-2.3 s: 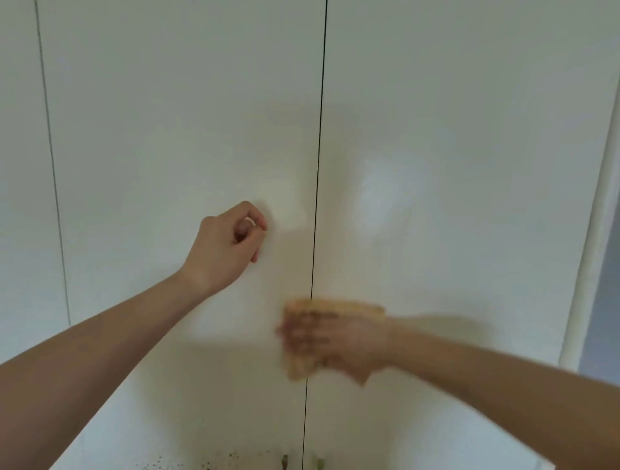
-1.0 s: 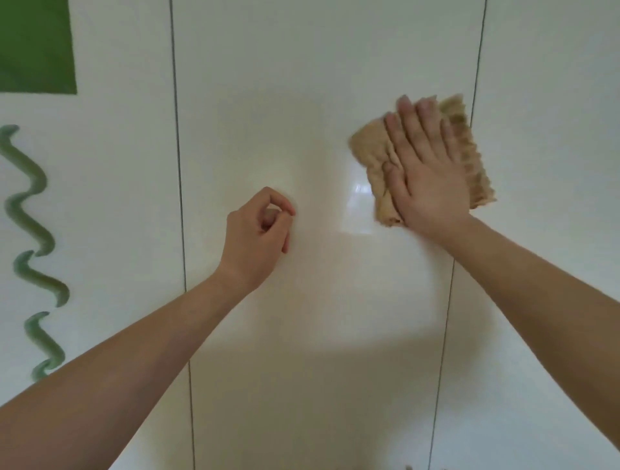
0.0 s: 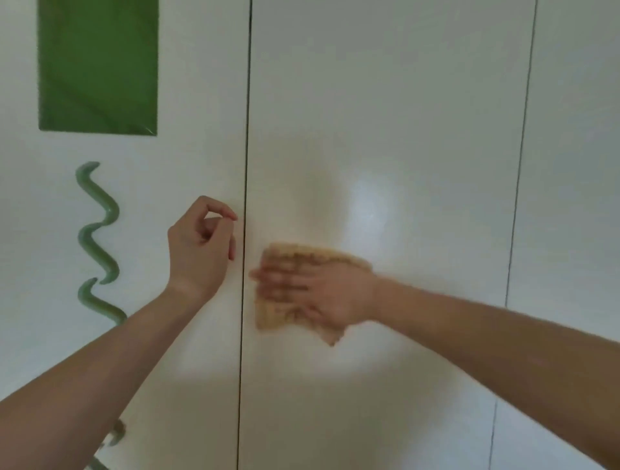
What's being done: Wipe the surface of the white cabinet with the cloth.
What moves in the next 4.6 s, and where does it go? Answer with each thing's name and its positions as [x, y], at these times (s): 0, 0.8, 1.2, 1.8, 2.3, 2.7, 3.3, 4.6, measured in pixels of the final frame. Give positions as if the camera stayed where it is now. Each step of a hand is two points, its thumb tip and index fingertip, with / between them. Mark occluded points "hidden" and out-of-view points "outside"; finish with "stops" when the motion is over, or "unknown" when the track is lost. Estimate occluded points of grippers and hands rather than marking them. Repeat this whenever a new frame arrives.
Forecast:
tan cleaning cloth: [308, 289] [259, 174] [276, 277] [346, 335] [385, 396] outside outside outside
left hand: [223, 223]/[232, 222] [149, 210]/[160, 222] [178, 239]/[187, 253] [266, 294]/[264, 314] [326, 320]/[319, 342] [372, 369]/[368, 389] [466, 388]/[456, 407] outside
right hand: [292, 299]/[264, 277] [220, 193]/[213, 144] [259, 283]/[240, 253] [333, 340]/[316, 307] [375, 400]/[345, 374] outside outside outside

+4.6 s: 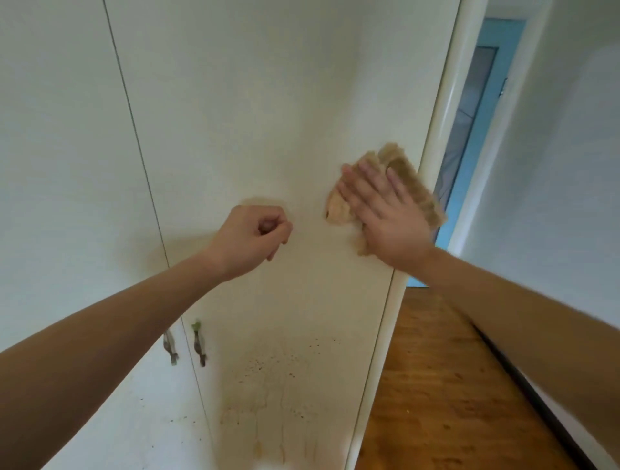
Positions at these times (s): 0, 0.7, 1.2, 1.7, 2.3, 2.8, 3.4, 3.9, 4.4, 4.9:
tan cleaning cloth: [385, 197] [380, 320] [303, 278] [172, 273] outside outside outside outside outside outside
left hand: [284, 227]/[280, 244] [307, 242]/[306, 256] [267, 240]/[260, 256] [147, 241]/[158, 253] outside outside outside outside outside outside
right hand: [358, 212]/[345, 177] [381, 324]/[345, 313] [293, 299]/[265, 266] [158, 296]/[147, 291] [6, 195]/[13, 152] outside outside outside [28, 143]/[14, 110] [136, 139]/[125, 149]

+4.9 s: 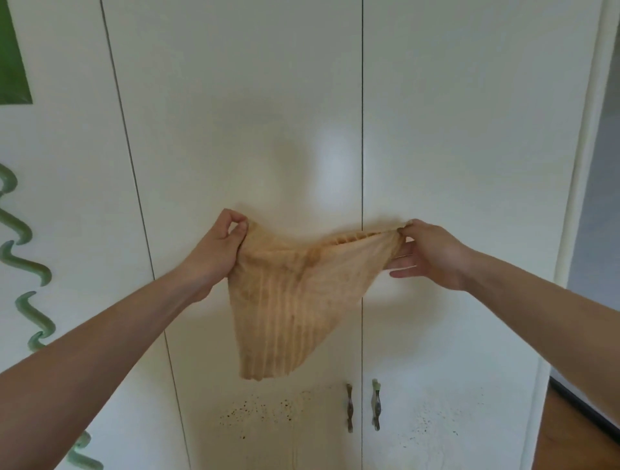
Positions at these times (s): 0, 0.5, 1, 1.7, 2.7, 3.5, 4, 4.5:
tan cleaning cloth: [300, 291] [313, 319] [306, 289] [284, 308] [330, 331] [260, 359] [258, 361] [264, 355]
left hand: [243, 217]/[250, 227] [242, 243]/[242, 248] [218, 228]/[224, 225] [187, 255]/[190, 250] [236, 303]/[234, 311] [200, 345]/[206, 337] [219, 348]/[195, 333] [247, 351]/[240, 324]
right hand: [400, 232]/[388, 239] [369, 242]/[373, 251] [372, 247]/[365, 219] [344, 281]/[363, 273] [386, 289]/[384, 287] [329, 334]/[323, 323] [316, 337]/[325, 334] [300, 341]/[298, 319]

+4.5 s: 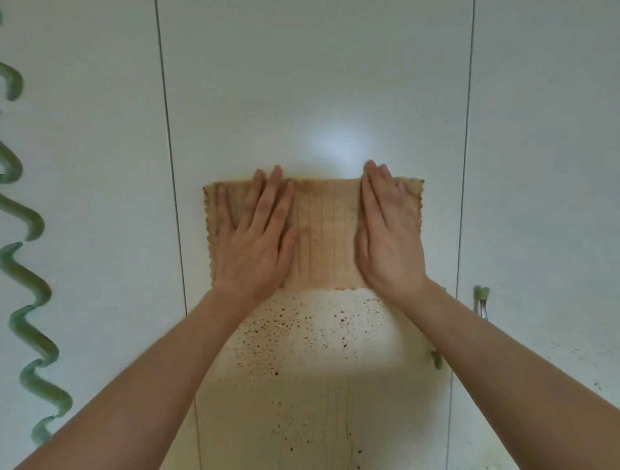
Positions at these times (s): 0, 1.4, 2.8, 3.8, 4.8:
tan cleaning cloth: [315, 233] [314, 396] [289, 422] [196, 427] [409, 418]
left hand: [292, 223]/[284, 179] [299, 397]/[295, 358] [267, 421]/[264, 384] [179, 433]/[161, 396] [392, 420]/[388, 377]
right hand: [368, 217]/[371, 173] [340, 390]/[348, 351] [312, 424]/[316, 382] [211, 428]/[201, 388] [440, 415]/[448, 379]

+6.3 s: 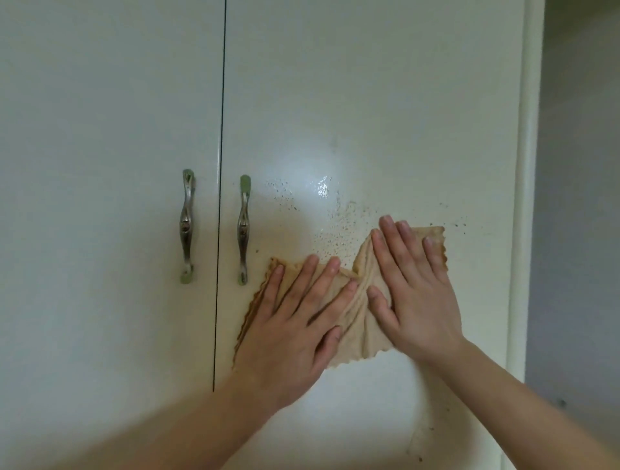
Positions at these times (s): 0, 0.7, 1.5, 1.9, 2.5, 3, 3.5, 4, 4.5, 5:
tan cleaning cloth: [351, 302] [391, 171] [414, 406] [371, 469] [142, 353] [27, 404] [82, 320] [152, 212] [236, 208] [205, 248]
left hand: [334, 324]/[345, 278] [385, 170]/[385, 124] [411, 420]/[435, 372] outside/[384, 430] [105, 355]/[125, 305] outside unknown
right hand: [373, 281]/[380, 230] [435, 165]/[452, 114] [462, 422]/[491, 384] outside/[453, 455] [196, 344]/[220, 292] [76, 390]/[89, 331] unknown

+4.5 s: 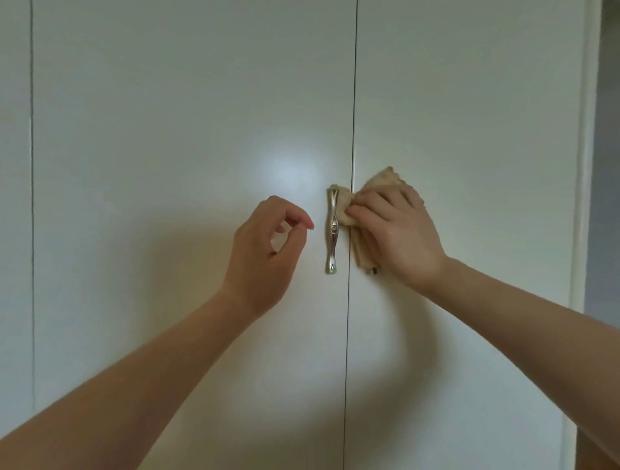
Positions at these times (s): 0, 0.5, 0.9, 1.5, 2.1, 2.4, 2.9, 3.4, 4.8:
tan cleaning cloth: [373, 215] [354, 247] [393, 283] [421, 260] [405, 201] [407, 262] [368, 250] [264, 191] outside
left hand: [297, 226]/[308, 229] [285, 223]/[299, 226] [311, 239]/[320, 244] [314, 237]/[324, 242] [296, 228]/[309, 234] [265, 227]/[276, 233] [225, 235]/[238, 240] [119, 254]/[135, 262] outside
right hand: [366, 213]/[355, 211] [353, 231]/[341, 231] [390, 275]/[377, 271] [420, 242]/[405, 240] [415, 179]/[402, 172] [410, 236]/[388, 226] [332, 234]/[331, 243] [281, 162]/[261, 139] outside

